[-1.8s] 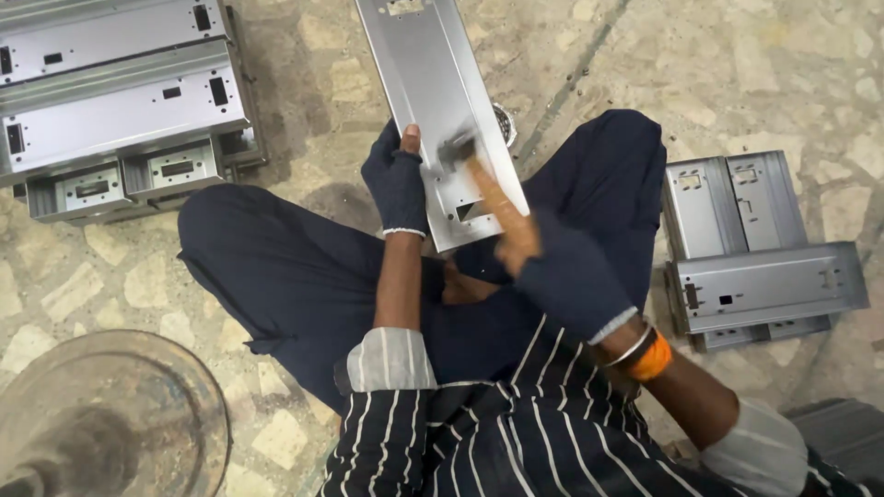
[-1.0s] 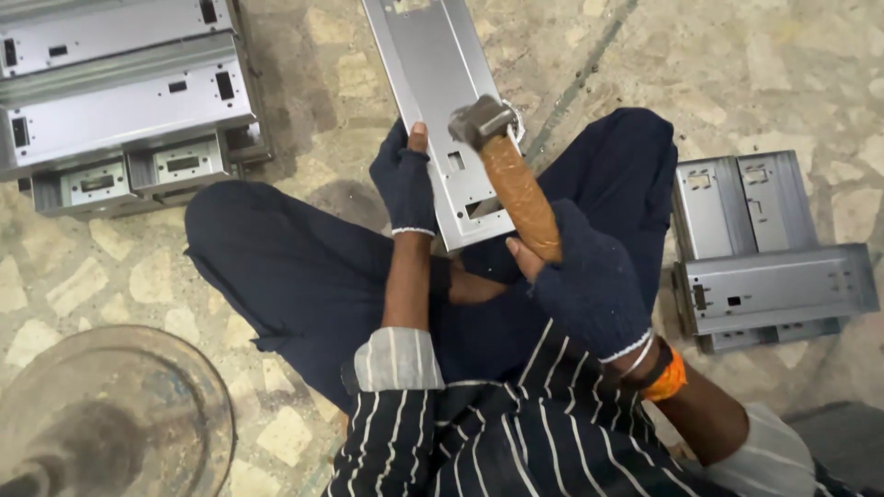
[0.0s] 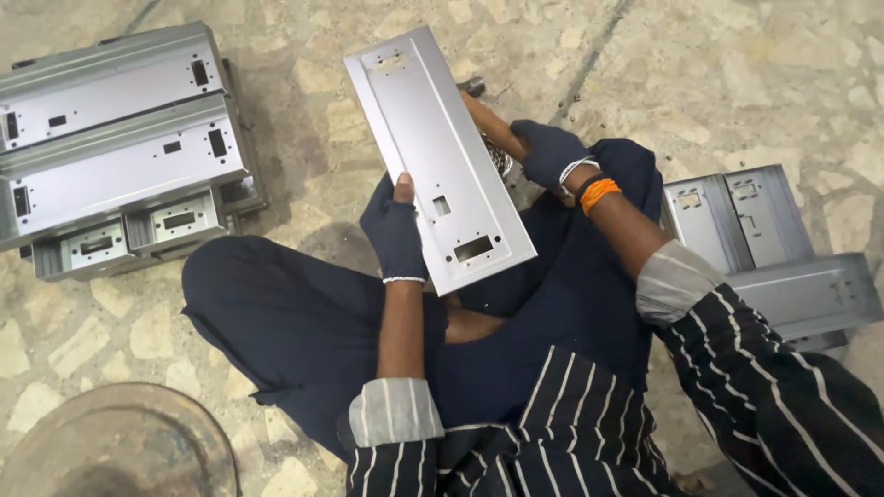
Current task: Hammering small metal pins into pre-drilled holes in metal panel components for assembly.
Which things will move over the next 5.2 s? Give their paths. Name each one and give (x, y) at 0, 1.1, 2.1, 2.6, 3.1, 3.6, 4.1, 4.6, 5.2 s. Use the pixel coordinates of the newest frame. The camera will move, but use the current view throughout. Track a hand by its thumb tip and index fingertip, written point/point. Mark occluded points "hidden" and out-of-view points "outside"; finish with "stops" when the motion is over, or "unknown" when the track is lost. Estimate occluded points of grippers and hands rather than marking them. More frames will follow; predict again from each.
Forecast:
silver metal panel with cutouts: (435, 152) (497, 159) (800, 221) (758, 254) (766, 248) (748, 236) stops
left hand: (403, 177)/(402, 168) (460, 193)/(452, 172) (671, 285)/(675, 273) (631, 260)/(636, 248) (623, 248)/(628, 237) (435, 156)/(440, 144) (386, 178)/(386, 174) (392, 181)/(393, 178) (392, 184)/(396, 180)
right hand: (521, 160)/(511, 126) (556, 180)/(533, 188) (758, 217)/(783, 223) (721, 220)/(743, 226) (743, 206)/(775, 217) (526, 149)/(525, 133) (467, 163)/(463, 160) (459, 157)/(459, 156) (465, 160)/(463, 162)

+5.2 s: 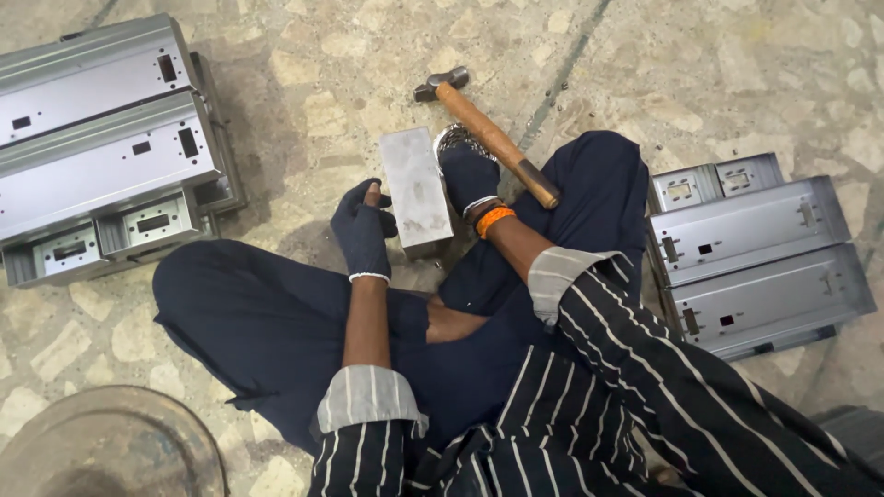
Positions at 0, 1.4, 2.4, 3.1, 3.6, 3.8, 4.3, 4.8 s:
right hand: (451, 157)/(450, 160) (433, 215)/(431, 206) (417, 237)/(409, 224) (457, 232)/(459, 220) (442, 235)/(441, 212) (439, 236)/(436, 210) stops

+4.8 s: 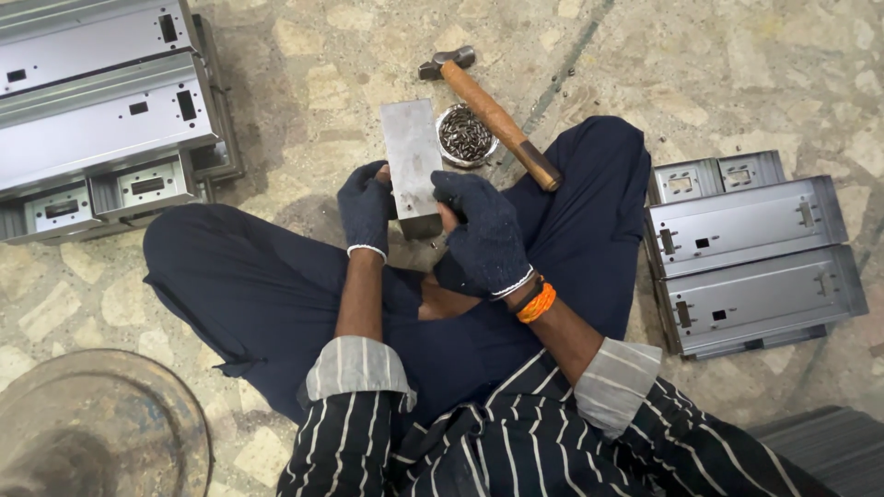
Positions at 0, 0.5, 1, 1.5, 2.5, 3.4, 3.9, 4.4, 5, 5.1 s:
silver metal panel with cutouts: (97, 124) (97, 124) (97, 124) (93, 138) (126, 130) (314, 74) outside (588, 43) outside (366, 27)
left hand: (385, 167)/(390, 166) (384, 170)/(389, 168) (282, 122)/(251, 96) (245, 138)/(229, 135) (250, 132)/(231, 124) unknown
right hand: (441, 208)/(438, 179) (441, 210)/(441, 180) (499, 196)/(498, 183) (482, 185)/(480, 172) (495, 168)/(474, 171) (489, 162)/(480, 164) (484, 167)/(471, 151) (532, 127)/(522, 94) (445, 162)/(473, 96) (445, 182)/(468, 127)

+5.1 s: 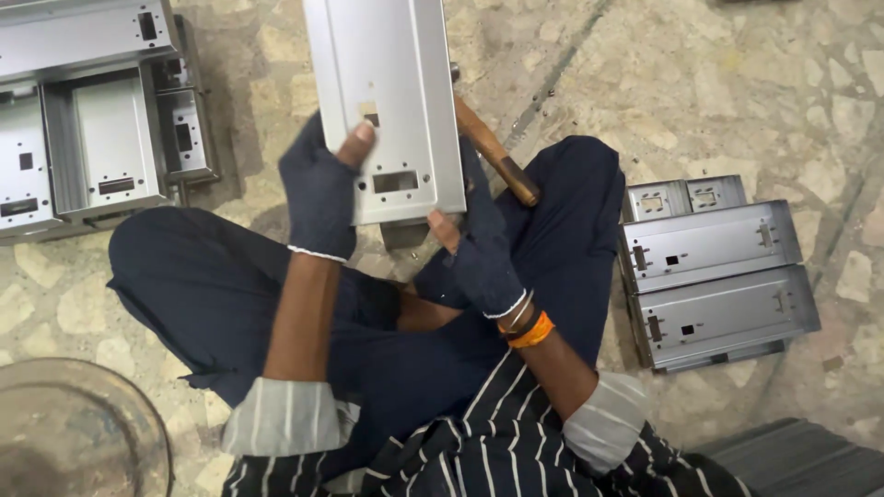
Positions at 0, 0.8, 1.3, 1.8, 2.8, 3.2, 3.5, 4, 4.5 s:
hammer with wooden handle: (481, 139) (481, 139) (481, 139) (481, 139) (473, 111) (494, 152) (492, 156) (489, 145) (488, 149)
silver metal panel with cutouts: (384, 83) (390, 106) (394, 109) (393, 110) (381, 94) (393, 107) (384, 109) (315, 110) (310, 117)
left hand: (364, 125)/(354, 108) (371, 155)/(361, 139) (378, 157)/(366, 144) (379, 160)/(369, 145) (372, 157)/(365, 146) (374, 159)/(364, 140) (366, 161)/(361, 147) (297, 162)/(326, 149) (295, 169)/(332, 148)
right hand: (430, 212)/(455, 158) (428, 227)/(452, 179) (430, 225)/(454, 178) (437, 224)/(455, 184) (472, 122)/(480, 105) (503, 186)/(512, 146) (499, 188)/(508, 155) (493, 150)/(493, 135) (422, 195)/(425, 175)

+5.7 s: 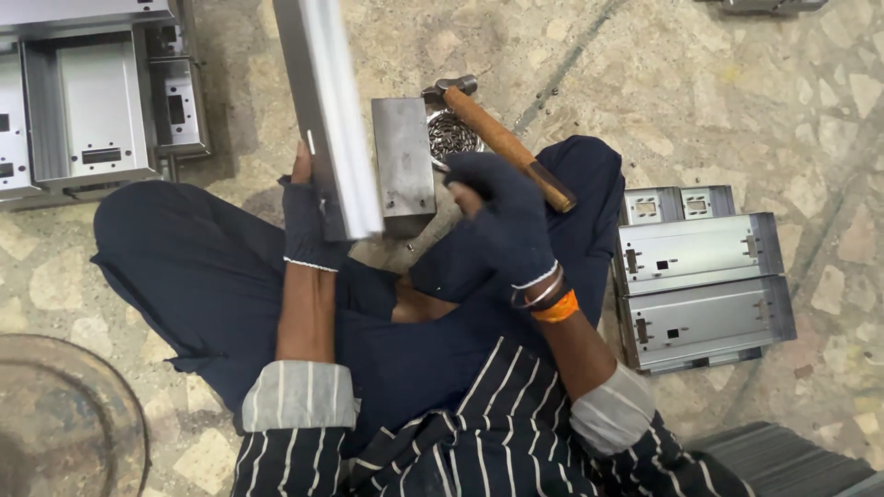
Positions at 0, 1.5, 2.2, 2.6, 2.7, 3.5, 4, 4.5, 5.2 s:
hammer with wooden handle: (501, 141) (501, 141) (501, 141) (501, 141) (501, 141) (501, 141) (498, 141) (543, 105) (526, 224)
silver metal panel with cutouts: (329, 108) (400, 99) (400, 100) (399, 101) (400, 101) (397, 100) (403, 99) (402, 94) (401, 108)
left hand: (301, 150)/(340, 125) (376, 138)/(363, 126) (375, 140)/(368, 125) (378, 143)/(368, 125) (377, 143)/(368, 125) (380, 144)/(367, 127) (383, 148)/(371, 128) (385, 147)/(373, 129) (385, 149)/(378, 134)
right hand: (449, 197)/(445, 166) (442, 207)/(462, 165) (443, 207)/(462, 165) (447, 205)/(464, 164) (449, 205)/(464, 165) (461, 197)/(467, 167) (491, 133)/(500, 114) (521, 126)/(530, 105) (498, 277)/(522, 246)

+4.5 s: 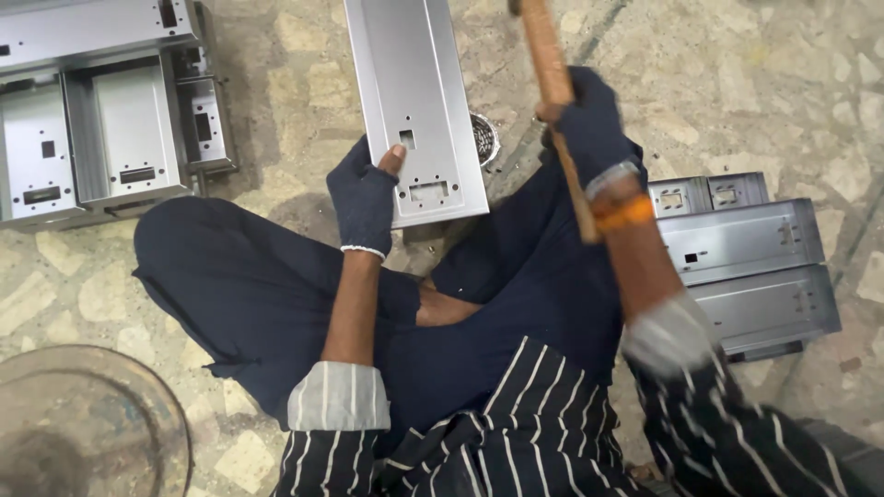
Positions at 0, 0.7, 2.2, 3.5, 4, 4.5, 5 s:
hammer with wooden handle: (557, 94) (542, 218) (543, 173) (538, 165) (529, 111) stops
silver metal panel with cutouts: (413, 94) (413, 108) (408, 103) (385, 104) (288, 101) (297, 101) (308, 99)
left hand: (399, 148)/(387, 130) (399, 150)/(392, 135) (397, 149)/(388, 136) (355, 158)/(374, 145) (332, 174)/(367, 146) (331, 170)/(373, 151) (338, 168)/(375, 152)
right hand: (535, 117)/(544, 95) (516, 271)/(539, 238) (525, 245)/(545, 214) (516, 163)/(529, 170) (507, 107)/(505, 99) (463, 142)/(461, 140) (454, 142)/(457, 123)

